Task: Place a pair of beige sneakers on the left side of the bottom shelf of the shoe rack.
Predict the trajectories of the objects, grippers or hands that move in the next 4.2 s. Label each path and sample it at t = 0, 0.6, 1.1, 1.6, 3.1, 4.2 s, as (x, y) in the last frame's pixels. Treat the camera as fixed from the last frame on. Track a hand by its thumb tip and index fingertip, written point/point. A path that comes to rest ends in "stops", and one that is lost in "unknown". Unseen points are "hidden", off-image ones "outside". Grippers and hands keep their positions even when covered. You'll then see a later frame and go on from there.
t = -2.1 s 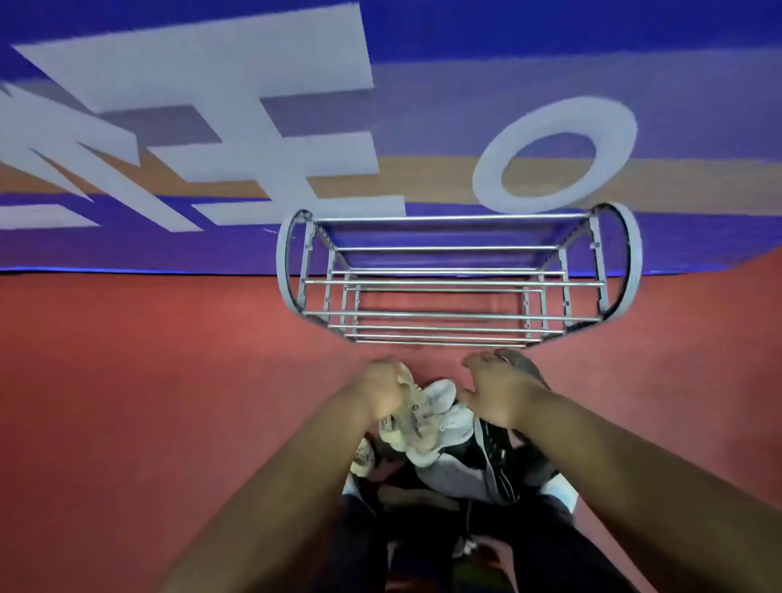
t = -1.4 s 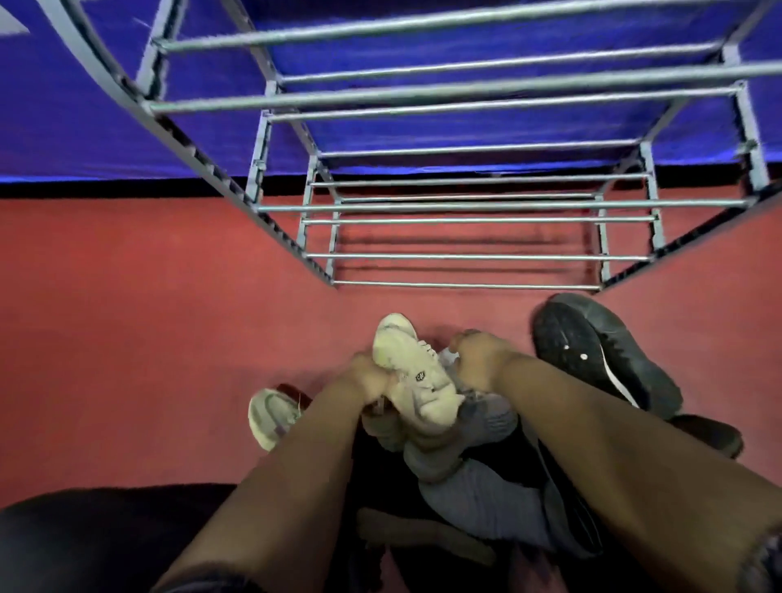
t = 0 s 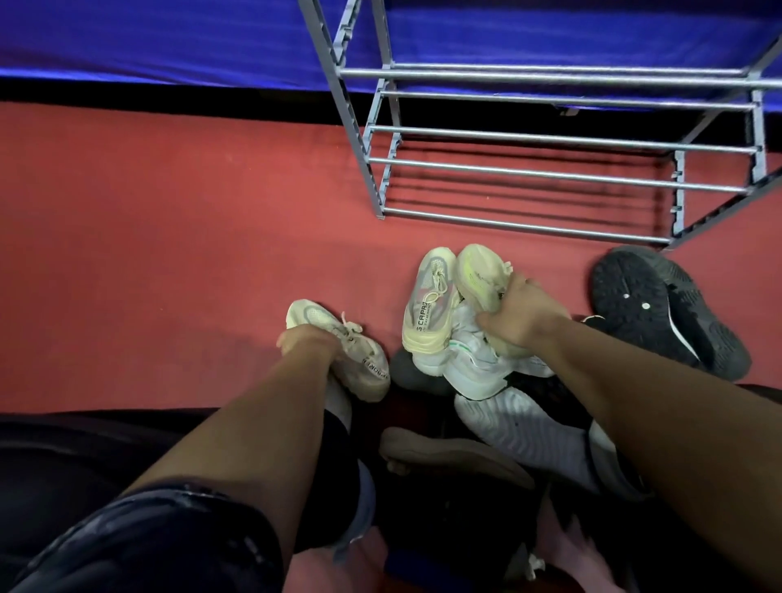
beige chunky sneaker: (342, 348) (383, 306) (388, 301) (392, 282) (423, 150) (414, 169)
beige chunky sneaker: (430, 300) (433, 298) (434, 297) (447, 284) (470, 162) (460, 175)
cream sneaker with lime stripe: (491, 289) (525, 287) (525, 287) (525, 287) (525, 287) (525, 296)
left hand: (320, 326)/(295, 334) (375, 314)/(376, 309) (408, 360)/(370, 309) (401, 316)/(396, 299) (423, 197)/(403, 174) (437, 258)/(431, 266)
right hand: (479, 315)/(514, 288) (419, 314)/(425, 309) (400, 338)/(432, 308) (437, 315)/(454, 284) (450, 200)/(481, 172) (502, 260)/(516, 244)

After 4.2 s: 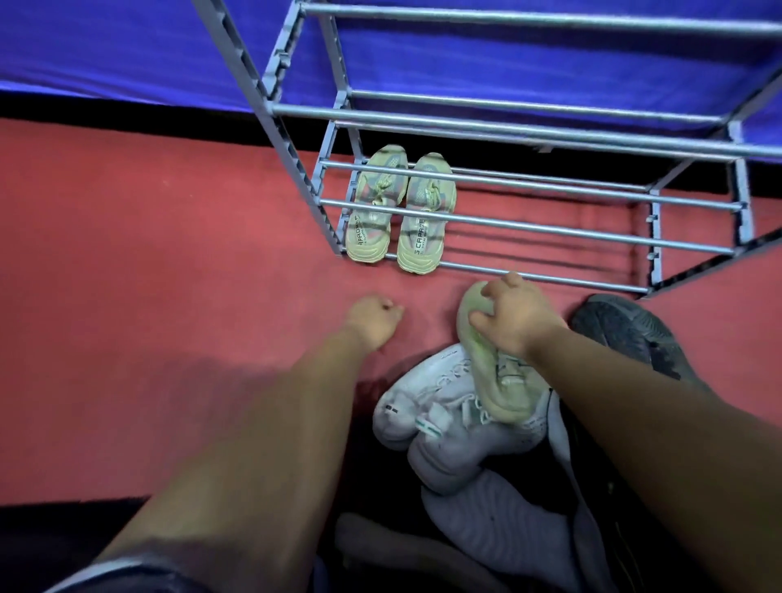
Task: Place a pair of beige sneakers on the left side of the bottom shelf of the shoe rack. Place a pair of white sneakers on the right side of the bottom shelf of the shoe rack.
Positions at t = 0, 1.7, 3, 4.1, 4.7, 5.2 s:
cream sneaker with lime stripe: (499, 361) (431, 316) stops
white chunky sneaker: (418, 391) (373, 344) (423, 393) (492, 571) stops
white chunky sneaker: (503, 528) (503, 528) (503, 528) (516, 502) (509, 431) (459, 367)
white sneaker with green accents: (470, 438) (472, 399) (499, 379) (528, 378) (535, 376) (526, 375)
left hand: (401, 309)/(395, 316) (351, 347)/(338, 350) (390, 376)/(390, 369) (504, 478)/(501, 455) (477, 360)/(478, 367) (418, 342)/(402, 317)
right hand: (473, 315)/(488, 295) (507, 386)/(519, 361) (467, 441)/(520, 378) (541, 430)/(574, 388) (545, 418)/(575, 375) (532, 432)/(563, 385)

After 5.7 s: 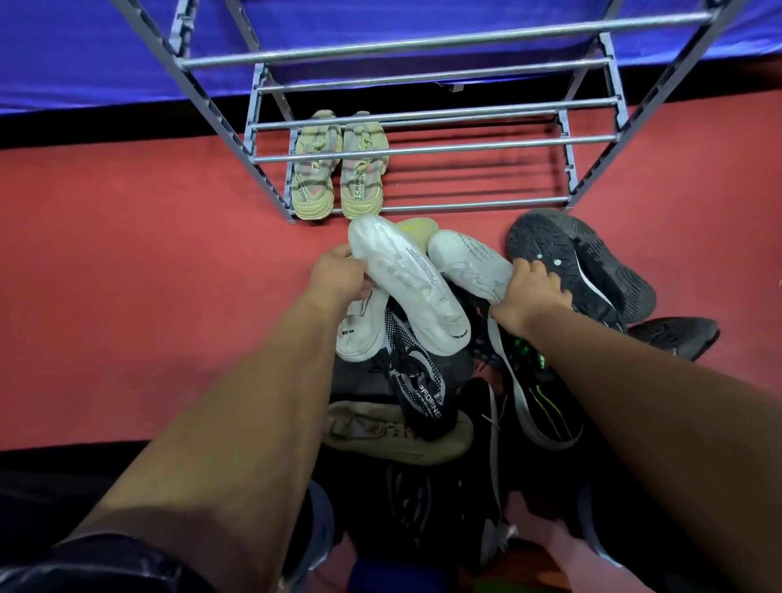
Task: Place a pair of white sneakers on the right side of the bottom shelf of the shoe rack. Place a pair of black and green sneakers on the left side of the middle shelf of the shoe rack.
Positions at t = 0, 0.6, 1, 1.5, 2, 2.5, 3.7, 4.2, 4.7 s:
cream sneaker with lime stripe: (413, 234) (413, 234) (413, 234) (413, 234) (413, 234) (413, 234) (386, 245) (372, 266) (396, 263)
white chunky sneaker: (364, 312) (361, 285) (353, 271) (427, 175) (482, 112) (489, 134) (487, 161) stops
white chunky sneaker: (409, 284) (420, 293) (422, 286) (485, 187) (532, 136) (535, 136) (541, 154) stops
white sneaker with green accents: (479, 270) (496, 278) (496, 278) (496, 278) (496, 278) (496, 278) (467, 257) (489, 277) (489, 277)
left hand: (360, 270)/(363, 254) (393, 330)/(344, 299) (383, 308)/(345, 289) (429, 226)/(409, 230) (481, 162)/(462, 192) (503, 199)/(486, 193) (358, 294)/(346, 265) (355, 313)/(322, 299) (398, 356)/(386, 356)
right hand: (489, 306)/(518, 271) (418, 326)/(453, 296) (419, 321)/(439, 302) (488, 224)/(512, 199) (531, 170)/(542, 163) (528, 171)/(536, 181) (453, 275)/(471, 254) (409, 343)/(428, 343) (459, 285)/(458, 288)

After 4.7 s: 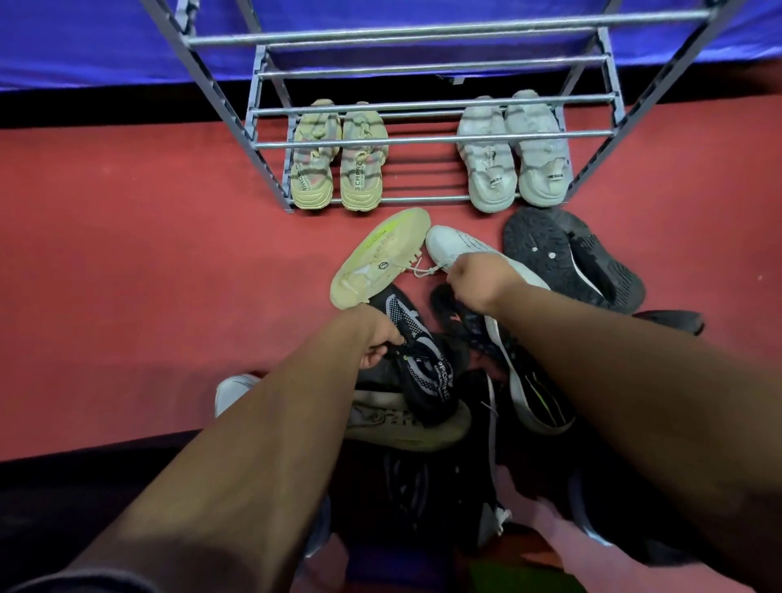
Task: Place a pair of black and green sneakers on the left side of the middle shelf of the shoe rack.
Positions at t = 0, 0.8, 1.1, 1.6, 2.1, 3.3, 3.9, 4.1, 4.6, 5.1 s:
black and green sneaker: (555, 259) (555, 272) (547, 255) (530, 265) (520, 263) (474, 254) (469, 270) (471, 266) (435, 208) (400, 110)
black and green sneaker: (532, 379) (532, 379) (532, 379) (532, 379) (530, 367) (356, 319) (380, 258) (383, 257) (350, 242) (306, 127)
black sneaker with gray pattern: (415, 352) (452, 309) (427, 281) (413, 286) (406, 291) stops
left hand: (397, 346)/(385, 345) (430, 298)/(439, 292) (404, 271)/(414, 261) (418, 293)/(382, 277) (535, 356)/(513, 358) (318, 301)/(357, 296) (409, 290)/(371, 282) (401, 297)/(374, 283) (368, 248)/(326, 232) (325, 155)/(259, 152)
right hand: (458, 275)/(457, 279) (551, 301)/(565, 299) (548, 283)/(546, 264) (506, 287)/(520, 262) (526, 284)/(521, 264) (471, 270)/(493, 250) (460, 321)/(496, 269) (460, 311)/(497, 269) (448, 233)/(473, 222) (383, 149)/(411, 158)

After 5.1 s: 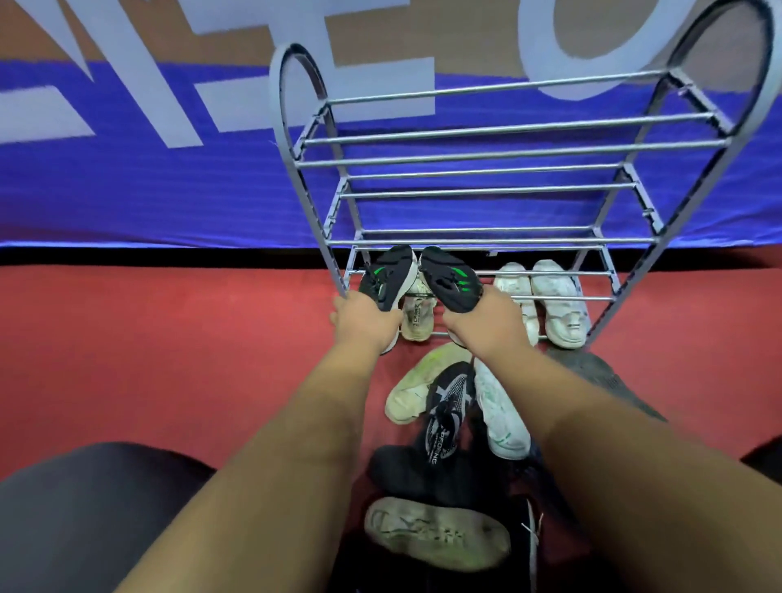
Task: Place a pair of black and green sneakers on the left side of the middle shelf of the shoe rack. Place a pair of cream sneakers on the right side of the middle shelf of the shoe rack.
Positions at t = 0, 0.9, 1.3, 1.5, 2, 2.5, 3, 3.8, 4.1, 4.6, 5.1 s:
white sneaker with green accents: (501, 410) (501, 410) (501, 410) (501, 410) (501, 410) (497, 395) (496, 391) (500, 397) stops
black and green sneaker: (452, 284) (430, 253) (426, 259) (423, 260) stops
black and green sneaker: (387, 287) (375, 251) (378, 255) (377, 258) (369, 264) stops
black sneaker with gray pattern: (447, 413) (447, 413) (447, 413) (447, 413) (447, 413) (444, 412) (444, 412) (431, 406) stops
left hand: (402, 309)/(359, 304) (387, 264)/(361, 270) (391, 274)/(359, 267) (385, 288)/(359, 263) (365, 302)/(349, 292) (429, 408)/(419, 414) (440, 423)/(430, 422) (406, 427)/(397, 437) (406, 428)/(395, 441) (401, 431)/(400, 441) (398, 427)/(401, 432)
right hand: (443, 314)/(460, 317) (413, 270)/(442, 267) (408, 293)/(441, 261) (409, 298)/(440, 258) (442, 297)/(450, 279) (490, 402)/(515, 392) (480, 429)/(506, 402) (448, 523)/(452, 501) (471, 511)/(469, 490) (487, 503)/(484, 482) (464, 496)/(475, 491)

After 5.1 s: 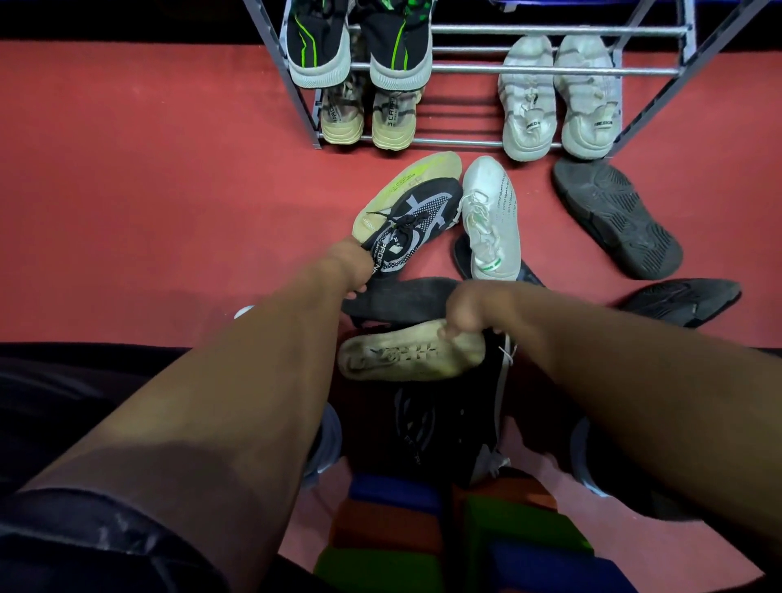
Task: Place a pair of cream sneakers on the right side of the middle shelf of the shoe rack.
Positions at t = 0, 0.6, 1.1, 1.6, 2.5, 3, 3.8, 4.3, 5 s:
cream sneaker with lime stripe: (400, 193) (400, 193) (405, 197) (408, 203) (378, 229) (403, 131) (547, 32) outside outside
cream sneaker with lime stripe: (412, 351) (447, 240) (459, 242) (461, 243) (479, 227) (478, 164) (655, 28) outside outside
black sneaker with gray pattern: (412, 229) (411, 226) (422, 247) (422, 247) (422, 247) (422, 247) hidden hidden hidden
left hand: (367, 254)/(371, 260) (376, 254)/(367, 260) (359, 228)/(344, 223) (396, 245)/(382, 239) (393, 250)/(366, 251) (414, 147)/(380, 149) (565, 51)/(534, 67) outside (620, 40)/(571, 10)
right hand: (440, 324)/(452, 319) (487, 197)/(516, 188) (414, 253)/(496, 213) (426, 250)/(488, 216) (465, 275)/(514, 220) (478, 170)/(518, 152) (680, 41)/(693, 46) outside (630, 39)/(670, 11)

